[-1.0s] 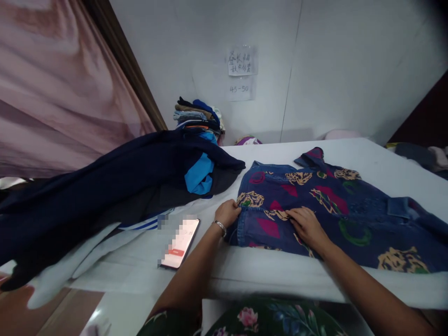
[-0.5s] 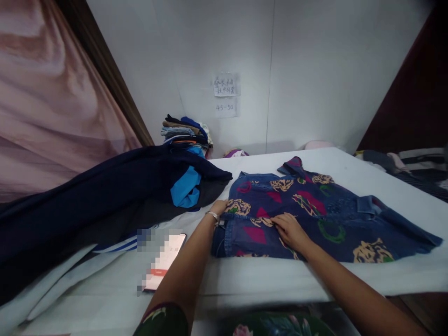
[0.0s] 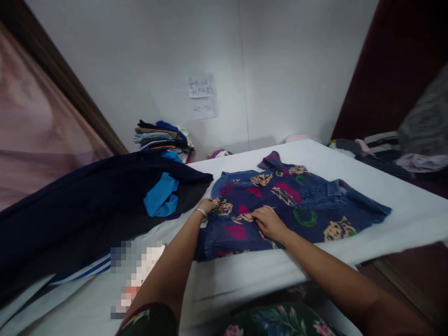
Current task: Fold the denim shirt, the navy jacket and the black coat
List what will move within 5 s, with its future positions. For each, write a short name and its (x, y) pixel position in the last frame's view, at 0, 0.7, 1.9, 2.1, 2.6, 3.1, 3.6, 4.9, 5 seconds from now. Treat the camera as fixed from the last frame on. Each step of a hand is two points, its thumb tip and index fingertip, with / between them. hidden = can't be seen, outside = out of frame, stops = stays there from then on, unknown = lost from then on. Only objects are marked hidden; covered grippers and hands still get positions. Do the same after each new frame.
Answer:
blue patterned denim shirt: (281, 205) (270, 202) (272, 206) (272, 205) (271, 205) (272, 203) (271, 202) (271, 200) (270, 197)
left hand: (219, 201)/(216, 204) (228, 212)/(228, 209) (231, 217)/(228, 222) (229, 217)/(228, 221) (228, 217)/(227, 219) (239, 224)/(236, 224) (245, 238)/(242, 227) (288, 202)/(285, 202) (285, 198)/(282, 202)
right hand: (257, 221)/(249, 218) (261, 215)/(253, 208) (304, 211)/(302, 212) (304, 206)/(305, 210) (321, 198)/(320, 201) (348, 206)/(347, 210) (343, 200)/(345, 205) (315, 207)/(312, 199) (314, 207)/(310, 200)

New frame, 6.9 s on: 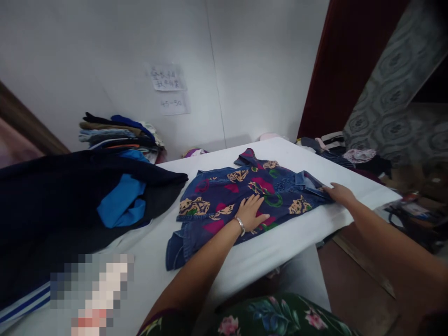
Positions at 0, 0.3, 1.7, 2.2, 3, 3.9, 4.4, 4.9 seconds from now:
left hand: (269, 218)/(264, 200) (254, 249)/(252, 220) (202, 223)/(199, 220) (211, 224)/(207, 214) (200, 177)/(201, 177) (200, 168)/(196, 172) (196, 172)/(195, 175) (192, 168)/(190, 169)
right hand: (323, 184)/(328, 183) (322, 186)/(325, 187) (270, 207)/(265, 196) (256, 219)/(250, 204) stops

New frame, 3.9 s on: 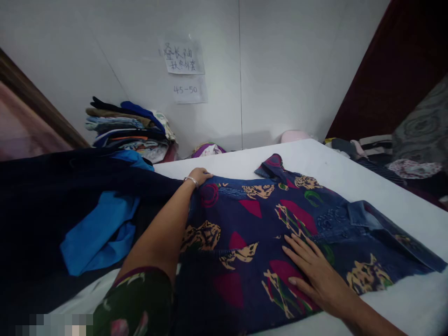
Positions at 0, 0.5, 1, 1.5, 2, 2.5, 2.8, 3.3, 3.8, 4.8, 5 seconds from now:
left hand: (213, 177)/(208, 180) (208, 183)/(207, 185) (204, 178)/(201, 177) (223, 205)/(218, 193) (215, 224)/(208, 209) (216, 234)/(206, 222) (227, 213)/(217, 201) stops
right hand: (292, 280)/(280, 249) (291, 279)/(281, 250) (291, 278)/(281, 249) (290, 279)/(279, 248) (314, 194)/(311, 188) (316, 187)/(320, 188) (308, 182)/(313, 180) (267, 171)/(270, 164) (313, 187)/(315, 183) (319, 147)/(318, 150) (361, 152)/(361, 148)

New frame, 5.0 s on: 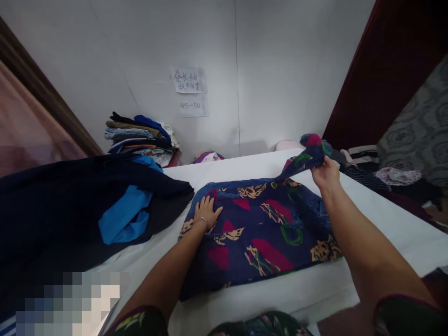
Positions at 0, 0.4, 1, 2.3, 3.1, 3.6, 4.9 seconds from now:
blue patterned denim shirt: (269, 226) (273, 224) (271, 226) (265, 221) (266, 218) (266, 217) (272, 223)
right hand: (324, 157)/(322, 154) (324, 185)/(323, 183) (297, 227)/(292, 222) (318, 256)/(309, 257) (341, 238)/(334, 233) (334, 237)/(328, 232) (304, 260)/(296, 241)

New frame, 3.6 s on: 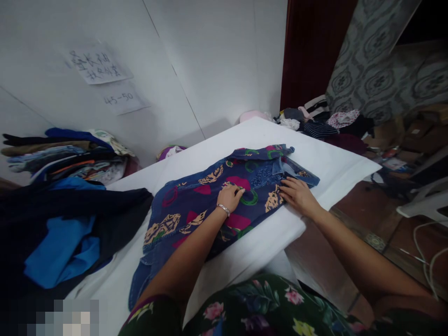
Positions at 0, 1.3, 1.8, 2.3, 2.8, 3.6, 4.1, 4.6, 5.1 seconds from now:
blue patterned denim shirt: (227, 196) (230, 200) (231, 201) (224, 204) (221, 206) (218, 206) (218, 206) (218, 206) (216, 202)
left hand: (243, 190)/(240, 193) (205, 237)/(201, 223) (162, 251)/(156, 246) (156, 254)/(150, 254) (155, 248)/(152, 250) (195, 228)/(196, 219) (205, 213)/(205, 204) (218, 215)/(219, 204) (250, 210)/(250, 197)
right hand: (281, 193)/(278, 189) (260, 221)/(253, 207) (240, 242)/(229, 236) (234, 247)/(223, 243) (231, 249)/(220, 242) (231, 230)/(224, 229) (238, 223)/(231, 213) (256, 209)/(250, 200) (282, 204)/(271, 199)

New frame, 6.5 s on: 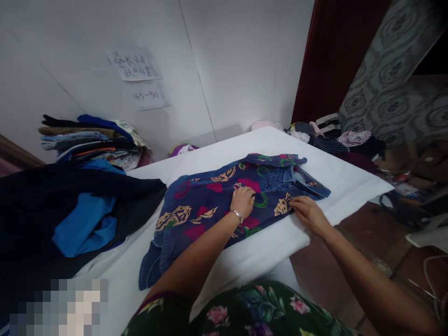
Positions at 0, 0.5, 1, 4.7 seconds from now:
blue patterned denim shirt: (234, 197) (234, 198) (237, 199) (250, 208)
left hand: (254, 198)/(257, 195) (255, 214)/(255, 201) (204, 229)/(197, 217) (188, 237)/(192, 232)
right hand: (294, 207)/(285, 205) (294, 206)/(282, 200) (274, 216)/(267, 208) (304, 172)/(307, 158)

